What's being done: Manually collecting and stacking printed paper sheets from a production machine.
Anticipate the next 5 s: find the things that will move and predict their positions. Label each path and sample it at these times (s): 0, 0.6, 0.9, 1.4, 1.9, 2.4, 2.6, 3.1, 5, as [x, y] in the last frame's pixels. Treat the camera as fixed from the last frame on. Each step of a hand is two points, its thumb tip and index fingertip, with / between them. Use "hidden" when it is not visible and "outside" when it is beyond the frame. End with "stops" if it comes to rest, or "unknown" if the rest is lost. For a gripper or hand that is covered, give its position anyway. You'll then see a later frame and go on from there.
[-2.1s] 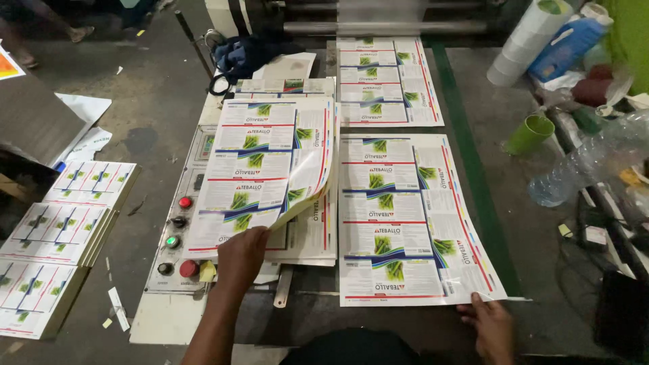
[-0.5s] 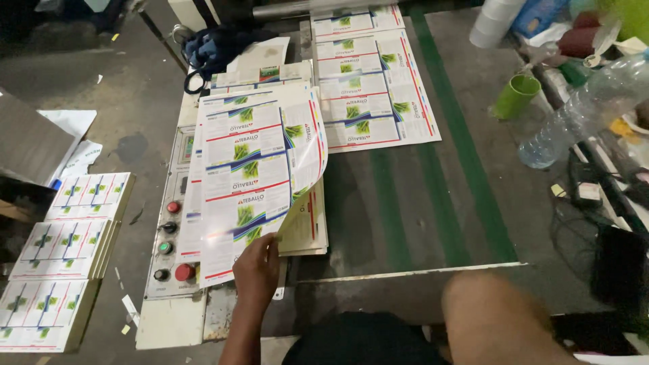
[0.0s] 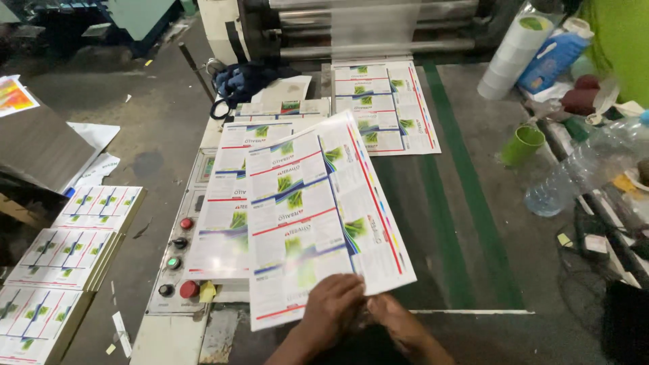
printed label sheet: [319, 218] [417, 193] [392, 179] [366, 120] [366, 120] [366, 120] [366, 120] [366, 120] hidden
printed label sheet: [228, 198] [266, 190] [265, 195] [258, 196] [265, 198] [276, 218] [306, 218] [406, 207] [332, 75]
printed label sheet: hidden hidden hidden hidden hidden [212, 205] [212, 205] [258, 195] [399, 222]
left hand: [358, 299]/[359, 285] [293, 287]/[287, 260] [278, 278]/[280, 272] [280, 279]/[277, 270] [300, 278]/[299, 271] [335, 288]/[334, 275] [370, 308]/[371, 289] [283, 287]/[282, 267] [292, 289]/[282, 257]
right hand: [367, 304]/[357, 294] [466, 292]/[466, 283] [440, 258]/[437, 253] [426, 239]/[422, 234] [543, 180]/[524, 185] [362, 302]/[353, 286] [387, 290]/[376, 287] [478, 280]/[477, 274] [469, 303]/[470, 294]

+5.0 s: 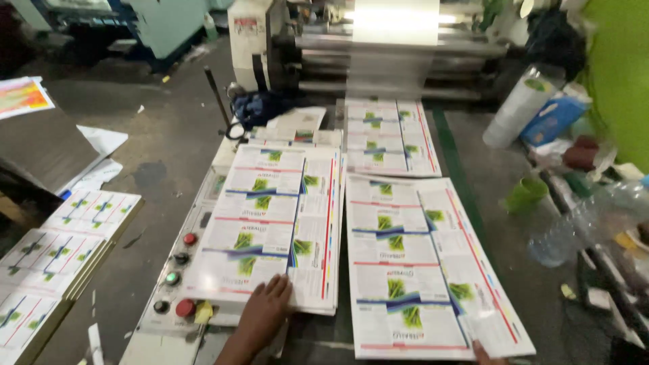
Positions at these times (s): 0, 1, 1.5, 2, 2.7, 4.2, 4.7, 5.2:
printed label sheet: [424, 262] [399, 173] [399, 173] [399, 173] [399, 173] hidden hidden hidden
printed label sheet: [269, 221] [271, 213] [335, 259] [424, 264] [416, 217] [378, 158] stops
printed label sheet: hidden hidden [241, 220] [274, 214] [274, 209] [417, 290] [410, 252] [384, 223]
printed label sheet: hidden hidden hidden hidden hidden [267, 217] [271, 218] [298, 240]
left hand: [295, 314]/[288, 280] [290, 291]/[290, 279] [346, 322]/[346, 308] [293, 304]/[294, 291] [282, 276]/[281, 270] [278, 293]/[277, 293] [272, 292]/[278, 289] [350, 319]/[347, 311]
right hand: [473, 346]/[473, 336] [414, 309]/[413, 301] [414, 317]/[420, 301] [489, 363]/[494, 350] [445, 287]/[442, 283] outside [461, 319]/[461, 313] [399, 331]/[396, 318]

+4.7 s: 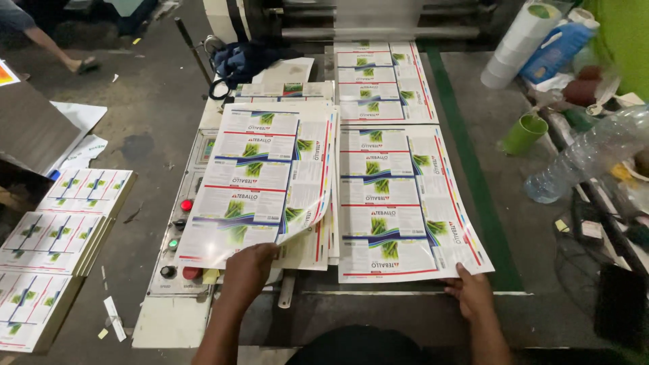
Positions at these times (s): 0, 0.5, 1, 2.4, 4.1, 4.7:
printed label sheet: [408, 201] [378, 159] [378, 159] [378, 159] hidden hidden
printed label sheet: [264, 182] [288, 203] [351, 229] [404, 189] [381, 90] [381, 90]
printed label sheet: hidden [191, 202] [191, 202] [264, 183] [415, 232] [408, 195]
left hand: [273, 256]/[278, 252] [351, 274]/[348, 267] [309, 268]/[305, 254] [291, 248]/[289, 241] [277, 248]/[278, 245] [272, 244]/[271, 236]
right hand: [459, 265]/[458, 261] [400, 282]/[396, 270] [441, 273]/[439, 261] [451, 257]/[448, 256] [492, 323]/[494, 310] [462, 264]/[461, 261]

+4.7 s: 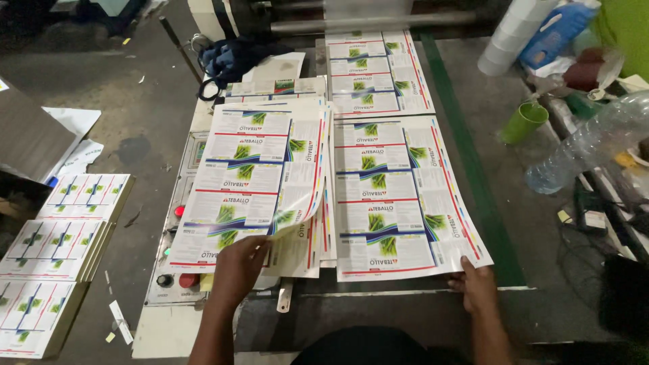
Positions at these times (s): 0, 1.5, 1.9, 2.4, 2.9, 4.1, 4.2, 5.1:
printed label sheet: [404, 195] [388, 82] [388, 82] [388, 82] [388, 82] hidden hidden hidden
printed label sheet: [253, 185] [405, 226] [422, 223] [405, 188] [373, 84] stops
printed label sheet: hidden [238, 194] [256, 178] [263, 186] [247, 184] [380, 215] [394, 215] [402, 175]
printed label sheet: hidden hidden hidden hidden hidden [214, 211] [232, 201] [255, 194]
left hand: [268, 248]/[267, 240] [284, 280]/[279, 259] [261, 248]/[264, 242] [261, 251]/[262, 248] [236, 235]/[239, 235] [306, 287]/[290, 246] [292, 282]/[284, 251] [251, 251]/[251, 246]
right hand: [464, 258]/[463, 254] [486, 286]/[481, 283] [488, 299]/[484, 295] [457, 250]/[454, 245] [434, 267]/[434, 257] [464, 275]/[461, 267] [474, 278]/[472, 272] [447, 221]/[442, 219]

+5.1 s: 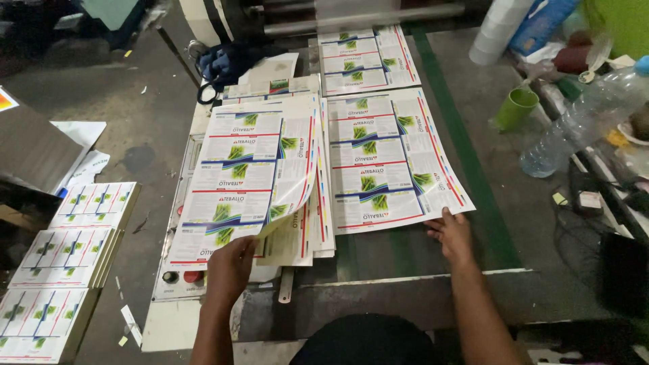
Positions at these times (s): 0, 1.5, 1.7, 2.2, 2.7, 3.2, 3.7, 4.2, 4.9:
printed label sheet: [390, 160] [340, 57] [340, 57] [340, 57] [340, 57] [340, 57] hidden hidden hidden
printed label sheet: [248, 182] [405, 203] [405, 198] [389, 160] [350, 63] stops
printed label sheet: hidden [232, 176] [235, 171] [244, 175] [275, 203] [327, 207] [401, 201] [386, 184] [353, 59]
printed label sheet: hidden hidden hidden hidden [208, 177] [208, 177] [241, 173] [255, 167] [279, 169]
left hand: [254, 244]/[253, 240] [276, 262]/[275, 252] [269, 248]/[268, 243] [259, 244]/[257, 239] [368, 274]/[363, 265] [297, 251]/[298, 244] [279, 257]/[276, 257] [274, 246]/[275, 244] [322, 264]/[322, 255]
right hand: [445, 208]/[440, 207] [491, 274]/[486, 271] [480, 273]/[476, 268] [450, 235]/[452, 229] [382, 270]/[373, 263] [450, 255]/[445, 252] [498, 274]/[493, 271] [468, 260]/[464, 255] [404, 259]/[401, 249]

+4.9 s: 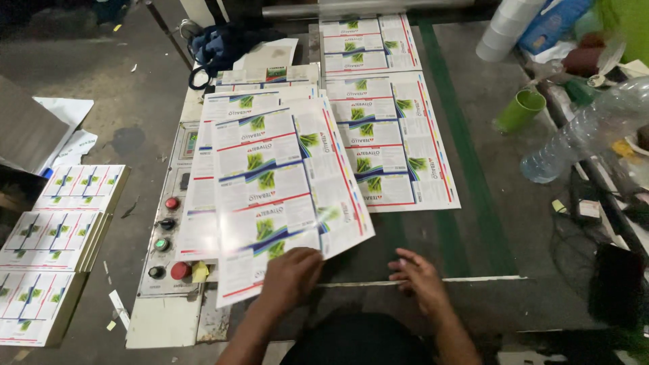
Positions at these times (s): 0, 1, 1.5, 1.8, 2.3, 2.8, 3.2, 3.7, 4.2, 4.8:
printed label sheet: [287, 198] [414, 207] [404, 200] [397, 178] [367, 71] stops
printed label sheet: [205, 177] [259, 169] [257, 168] [258, 169] [281, 197] [312, 216] [378, 198] [405, 230] [402, 204] [372, 111]
printed label sheet: hidden hidden hidden hidden [202, 181] [202, 181] [217, 182] [231, 187] [257, 177] [250, 164]
left hand: [320, 267]/[319, 258] [280, 249]/[277, 244] [272, 242]/[274, 235] [265, 231]/[264, 227] [329, 262]/[328, 256] [334, 268]/[332, 257] [300, 263]/[285, 229] [287, 258]/[284, 246] [289, 252]/[285, 236] [267, 229]/[269, 227]
right hand: [402, 262]/[399, 251] [474, 282]/[469, 276] [448, 280]/[446, 275] [437, 245]/[434, 239] [388, 266]/[384, 256] [410, 257]/[407, 251] [452, 255]/[456, 245] [446, 258]/[448, 250] [445, 250]/[441, 245] [421, 227]/[421, 219]

